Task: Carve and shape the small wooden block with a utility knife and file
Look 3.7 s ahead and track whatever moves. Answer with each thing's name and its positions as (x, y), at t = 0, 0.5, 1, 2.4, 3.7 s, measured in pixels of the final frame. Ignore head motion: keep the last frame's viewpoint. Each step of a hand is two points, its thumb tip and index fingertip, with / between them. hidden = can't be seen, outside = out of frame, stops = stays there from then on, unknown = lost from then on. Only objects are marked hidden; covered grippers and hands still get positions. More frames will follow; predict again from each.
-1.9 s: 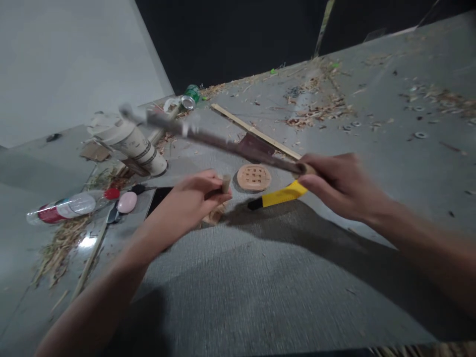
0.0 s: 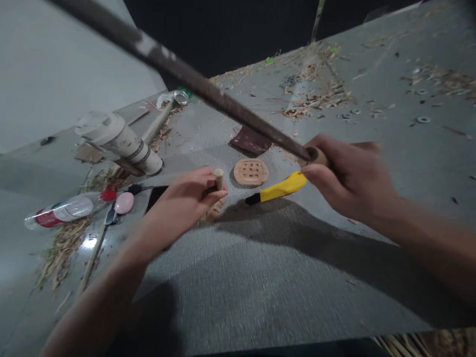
long metal file with wooden handle: (253, 123) (254, 169) (253, 170) (254, 173) (274, 142)
right hand: (289, 166)/(310, 174) (277, 182)/(290, 180) (278, 182)/(291, 181) (273, 187)/(289, 188) (283, 156)/(299, 158)

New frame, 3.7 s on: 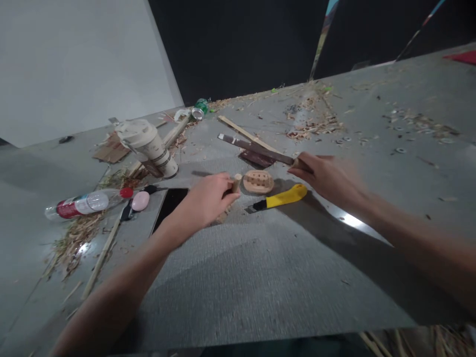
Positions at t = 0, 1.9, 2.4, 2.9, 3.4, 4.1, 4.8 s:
long metal file with wooden handle: (281, 158) (317, 181) stops
small wooden-handled chisel: (237, 184) (243, 191) (245, 187) (245, 186) (246, 195) (245, 195) (244, 199)
left hand: (239, 193)/(233, 202) (247, 197)/(241, 210) (244, 194)/(240, 202) (236, 192)/(235, 201) (240, 198)/(244, 191) (232, 199)/(232, 205) (231, 198)/(231, 207)
right hand: (288, 170)/(301, 173) (244, 180)/(257, 185) (246, 175)/(256, 178) (245, 166)/(254, 167) (245, 172)/(250, 173) (246, 175)/(250, 179) (240, 181)/(243, 186)

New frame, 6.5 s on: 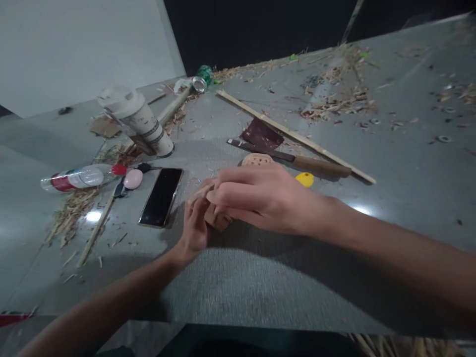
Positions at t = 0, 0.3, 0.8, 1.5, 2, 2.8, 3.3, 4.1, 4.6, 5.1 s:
small wooden-handled chisel: (202, 193) (203, 189) (253, 197) (250, 215) (248, 223) stops
rectangular carved wooden block: (218, 211) (217, 212) (215, 202) (197, 208) (200, 209) (201, 209) (199, 207) (205, 216) (196, 194) (222, 200)
right hand: (218, 206)/(217, 212) (216, 197)/(221, 203) (236, 172)/(239, 177) (227, 207)/(230, 203) (230, 200)/(234, 206) (230, 203)/(229, 207) (229, 201)/(229, 207) (231, 198)/(232, 200) (241, 174)/(242, 177) (231, 170)/(236, 181)

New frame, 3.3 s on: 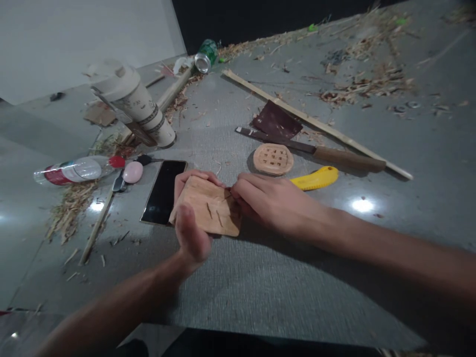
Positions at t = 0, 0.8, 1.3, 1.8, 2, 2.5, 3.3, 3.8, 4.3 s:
rectangular carved wooden block: (208, 207) (214, 219) (201, 193) (233, 200) (247, 208) (245, 225) (236, 220) (239, 221) (239, 224)
yellow utility knife: (305, 182) (305, 182) (305, 182) (305, 182) (305, 182) (291, 188) (288, 178) (269, 204) (267, 203)
left hand: (176, 202)/(208, 182) (248, 245)/(206, 187) (173, 210)/(185, 173) unknown
right hand: (240, 200)/(240, 206) (244, 196)/(246, 199) (258, 168)/(258, 172) (248, 165)/(251, 177) (252, 173)/(256, 177) (291, 163)/(295, 175) (283, 185)/(283, 177) (269, 210)/(275, 204) (267, 208)/(271, 201)

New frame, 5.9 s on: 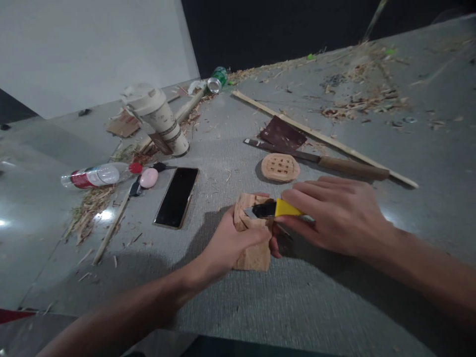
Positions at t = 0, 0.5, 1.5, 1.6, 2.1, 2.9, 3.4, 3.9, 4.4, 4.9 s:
rectangular carved wooden block: (252, 232) (251, 229) (243, 226) (244, 229) (246, 229) (247, 228) (249, 229) (250, 230) (250, 226) (250, 223)
yellow utility knife: (283, 208) (285, 207) (281, 201) (283, 202) (281, 204) (280, 206) (284, 204) (285, 206) (286, 199) (282, 195)
left hand: (278, 231)/(268, 199) (276, 232)/(263, 198) (268, 226)/(254, 201) (267, 229)/(260, 207) (264, 231)/(271, 220) (266, 228)/(268, 222) (267, 230)/(268, 218) (270, 232)/(262, 214) (270, 227)/(262, 206) (266, 224)/(267, 209)
right hand: (277, 213)/(288, 207) (278, 212)/(291, 205) (276, 205)/(289, 200) (277, 205)/(290, 200) (275, 210)/(288, 207) (271, 213)/(282, 209) (279, 208)/(287, 205) (279, 212)/(291, 210) (279, 203)/(290, 198) (279, 199)/(291, 197)

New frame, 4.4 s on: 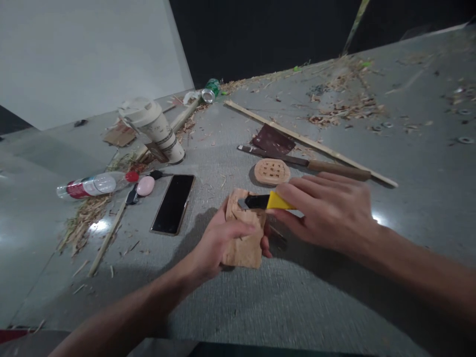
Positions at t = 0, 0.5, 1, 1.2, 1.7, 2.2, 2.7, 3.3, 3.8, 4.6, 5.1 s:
rectangular carved wooden block: (244, 229) (243, 226) (262, 254) (246, 232) (246, 235) (243, 230) (243, 231) (242, 232) (243, 232) (244, 234) (288, 291)
yellow utility knife: (277, 201) (273, 198) (353, 133) (293, 186) (277, 207) (276, 200) (296, 181) (275, 209) (274, 211) (273, 212) (333, 132)
left hand: (262, 228)/(255, 209) (258, 225)/(260, 212) (278, 261)/(271, 231) (264, 230)/(255, 213) (263, 234)/(253, 213) (261, 231)/(254, 214) (262, 229)/(248, 208) (257, 226)/(242, 205) (260, 227)/(246, 207) (263, 230)/(248, 210) (295, 274)/(273, 236)
right hand: (271, 206)/(281, 201) (270, 202)/(281, 200) (324, 142)/(336, 149) (288, 192)/(297, 189) (272, 211)/(282, 207) (271, 200)/(283, 197) (288, 188)/(302, 187) (270, 217)/(282, 211) (267, 218)/(281, 214) (267, 218)/(280, 213) (321, 147)/(328, 160)

